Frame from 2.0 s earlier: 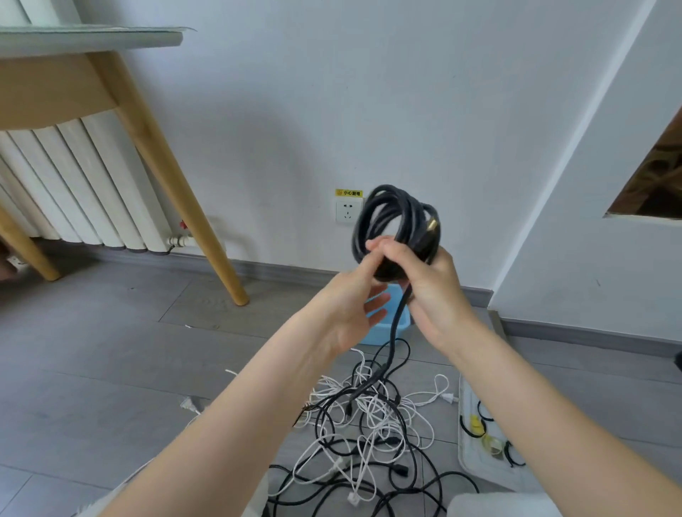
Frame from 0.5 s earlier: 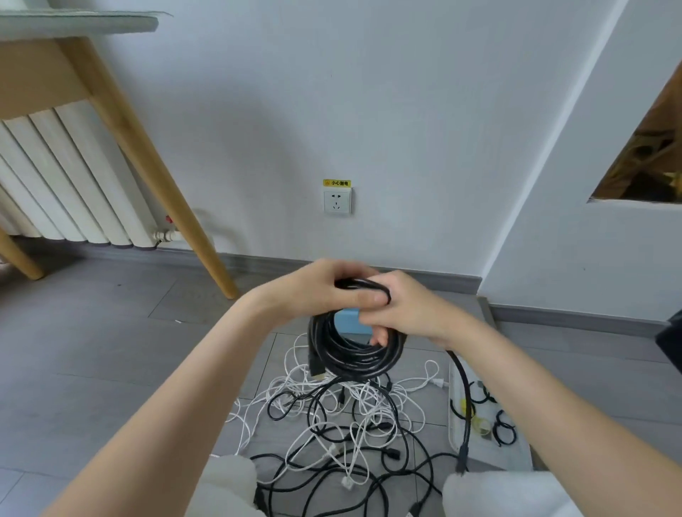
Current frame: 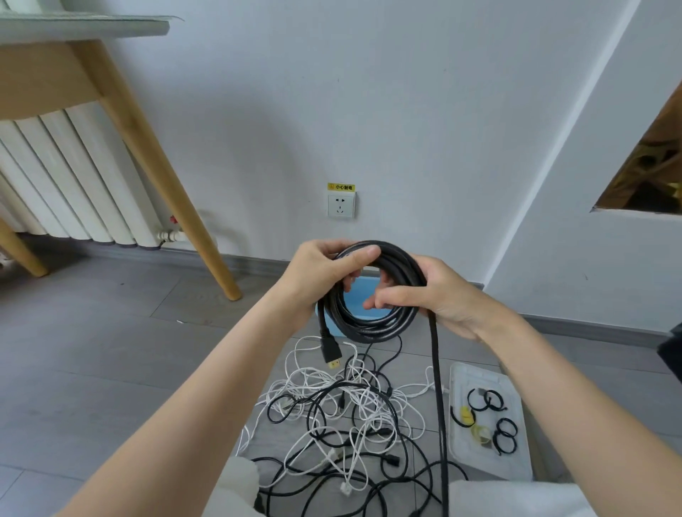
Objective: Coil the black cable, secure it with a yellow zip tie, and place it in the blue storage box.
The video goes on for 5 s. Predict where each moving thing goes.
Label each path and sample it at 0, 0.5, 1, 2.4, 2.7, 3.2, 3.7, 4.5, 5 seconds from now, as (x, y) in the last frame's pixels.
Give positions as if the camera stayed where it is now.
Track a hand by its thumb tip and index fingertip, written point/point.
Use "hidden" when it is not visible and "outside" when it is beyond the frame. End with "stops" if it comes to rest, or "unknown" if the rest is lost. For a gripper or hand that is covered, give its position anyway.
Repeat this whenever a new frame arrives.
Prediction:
thick black HDMI cable: (371, 292) (356, 231) (341, 236) (359, 270) (370, 278) (396, 335) (398, 338) (421, 378) (426, 386)
left hand: (375, 247)/(375, 255) (307, 200)/(328, 220) (292, 216)/(314, 236) (321, 218)/(329, 240) (334, 241)/(349, 257) (409, 319)/(403, 321) (409, 325)/(403, 329) (425, 373)/(419, 372) (432, 382)/(425, 380)
right hand: (374, 300)/(375, 280) (389, 247)/(371, 243) (343, 293)/(360, 250) (364, 271)/(371, 260) (380, 274)/(382, 265) (394, 310)/(392, 305) (411, 336)/(418, 323) (473, 403)/(474, 411) (464, 429)/(457, 427)

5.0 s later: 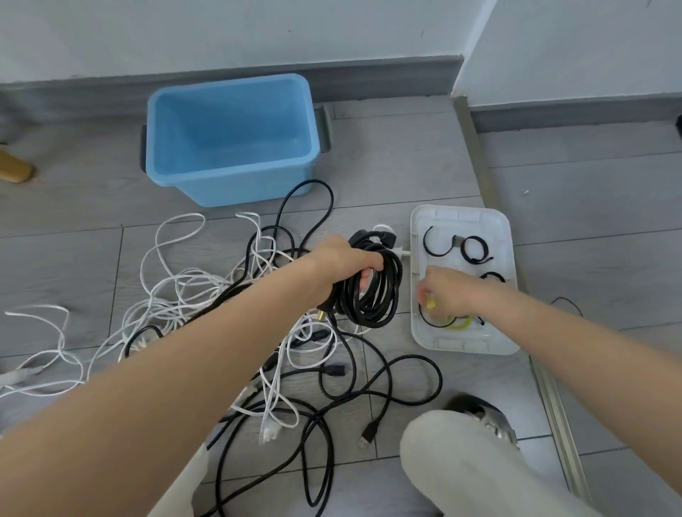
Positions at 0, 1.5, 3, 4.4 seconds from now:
thick black HDMI cable: (369, 282) (348, 285) (290, 341) (306, 327)
yellow cable tie: (430, 304) (362, 265) (271, 318) (305, 296)
left hand: (380, 269)/(366, 275) (358, 277)/(356, 276) (279, 317)/(306, 314) (311, 320)/(301, 318)
right hand: (434, 307)/(424, 304) (356, 233)/(348, 232) (260, 273)/(262, 280) (303, 276)/(296, 288)

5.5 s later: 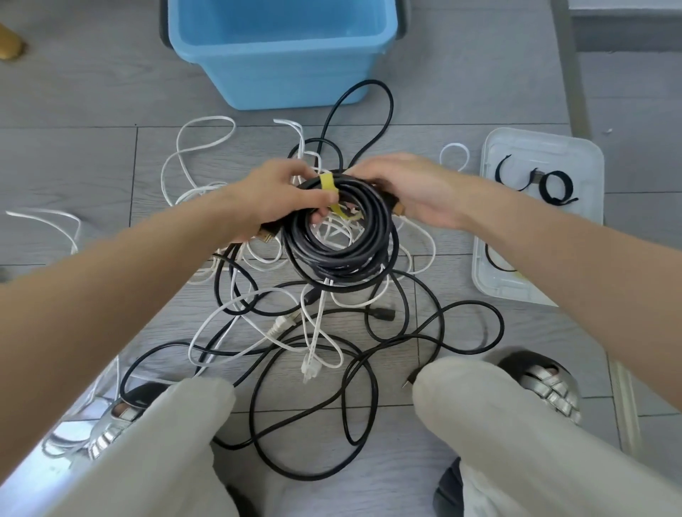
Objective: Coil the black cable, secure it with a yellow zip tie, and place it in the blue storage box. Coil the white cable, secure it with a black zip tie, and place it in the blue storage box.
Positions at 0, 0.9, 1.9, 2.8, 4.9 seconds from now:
thick black HDMI cable: (341, 231) (322, 225) (334, 232) (351, 236) (287, 27)
yellow cable tie: (329, 188) (316, 187) (319, 190) (355, 186) (306, 25)
left hand: (339, 200)/(329, 195) (315, 187)/(317, 192) (322, 195)/(330, 203) (352, 205)/(354, 220) (249, 97)/(279, 94)
right hand: (346, 180)/(335, 191) (316, 214)/(324, 197) (309, 175)/(318, 167) (349, 169)/(350, 177) outside

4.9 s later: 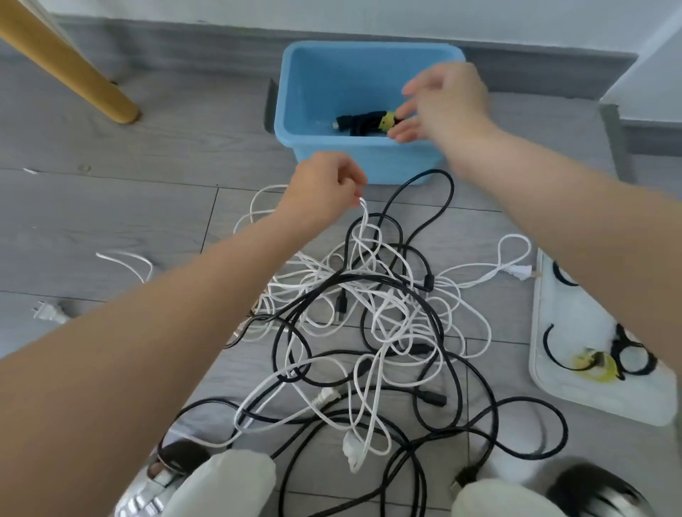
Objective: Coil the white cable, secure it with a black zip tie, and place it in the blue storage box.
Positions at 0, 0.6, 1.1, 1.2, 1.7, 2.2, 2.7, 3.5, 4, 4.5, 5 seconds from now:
white extension cable: (384, 314) (384, 279) (356, 266) (360, 303) (343, 284) (377, 289) (396, 281) (435, 216) (380, 126) hidden hidden
left hand: (336, 183)/(362, 182) (302, 213)/(322, 201) (330, 199)/(338, 170) (382, 244)/(382, 212) (322, 304)/(348, 278) (259, 269)/(286, 262) (378, 257)/(382, 261) (398, 252)/(385, 289) (296, 161)/(302, 168) unknown
right hand: (426, 110)/(409, 105) (377, 214)/(382, 218) (393, 265)/(386, 255) (382, 269)/(377, 259) (325, 332)/(334, 335) (396, 244)/(386, 253) (384, 231)/(382, 248) (501, 83)/(511, 108) (422, 46)/(424, 73) unknown

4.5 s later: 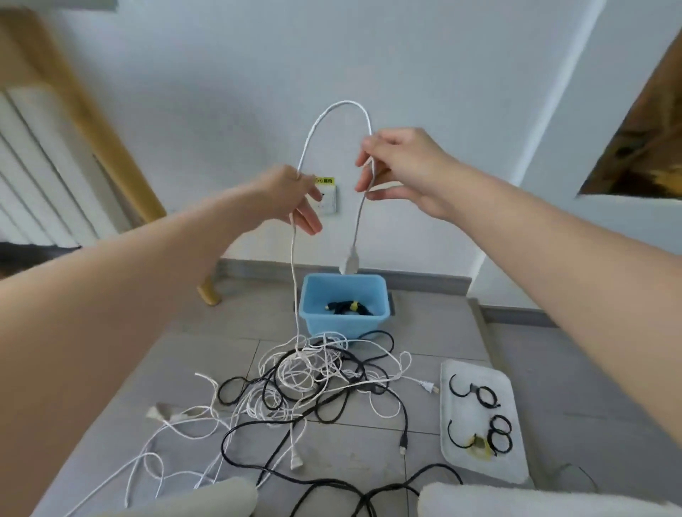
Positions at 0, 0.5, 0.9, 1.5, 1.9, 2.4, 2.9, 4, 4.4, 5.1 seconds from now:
white extension cable: (325, 160) (319, 240) (329, 330) (331, 305) (346, 302) (319, 272) (337, 291) (218, 222) (360, 307) (241, 250)
left hand: (312, 178)/(323, 202) (330, 259)/(322, 232) (352, 280)/(331, 323) (339, 237)/(354, 238) (351, 257)/(376, 290) (330, 223)/(351, 235) (345, 297)/(363, 301) (185, 152)/(168, 147) (366, 302)/(348, 329) (213, 225)/(216, 232)
right hand: (361, 147)/(358, 167) (338, 243)/(337, 266) (335, 307)/(333, 310) (323, 304)/(319, 311) (347, 252)/(363, 252) (310, 298)/(346, 337) (363, 230)/(368, 257) (307, 345)/(359, 390) (362, 260)/(402, 261) (322, 287)/(277, 283)

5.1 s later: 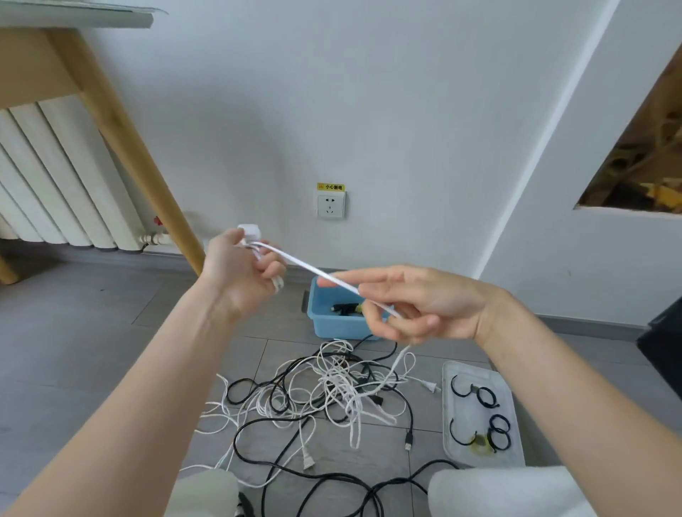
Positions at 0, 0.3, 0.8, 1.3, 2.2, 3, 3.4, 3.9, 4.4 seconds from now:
white extension cable: (282, 258) (300, 238) (383, 339) (351, 269) (359, 331) (365, 284) (339, 318) (291, 253) (387, 341)
left hand: (250, 234)/(257, 242) (278, 226)/(297, 225) (416, 320)/(432, 354) (347, 248)/(352, 263) (375, 323)/(367, 342) (385, 258)/(381, 274) (357, 316)/(351, 333) (275, 218)/(278, 222) (411, 334)/(401, 351)
right hand: (359, 293)/(318, 289) (379, 274)/(354, 289) (403, 330)/(427, 337) (416, 251)/(394, 262) (373, 294)/(416, 292) (386, 288)/(397, 310) (396, 234)/(426, 254) (327, 323)/(347, 364) (367, 300)/(393, 321)

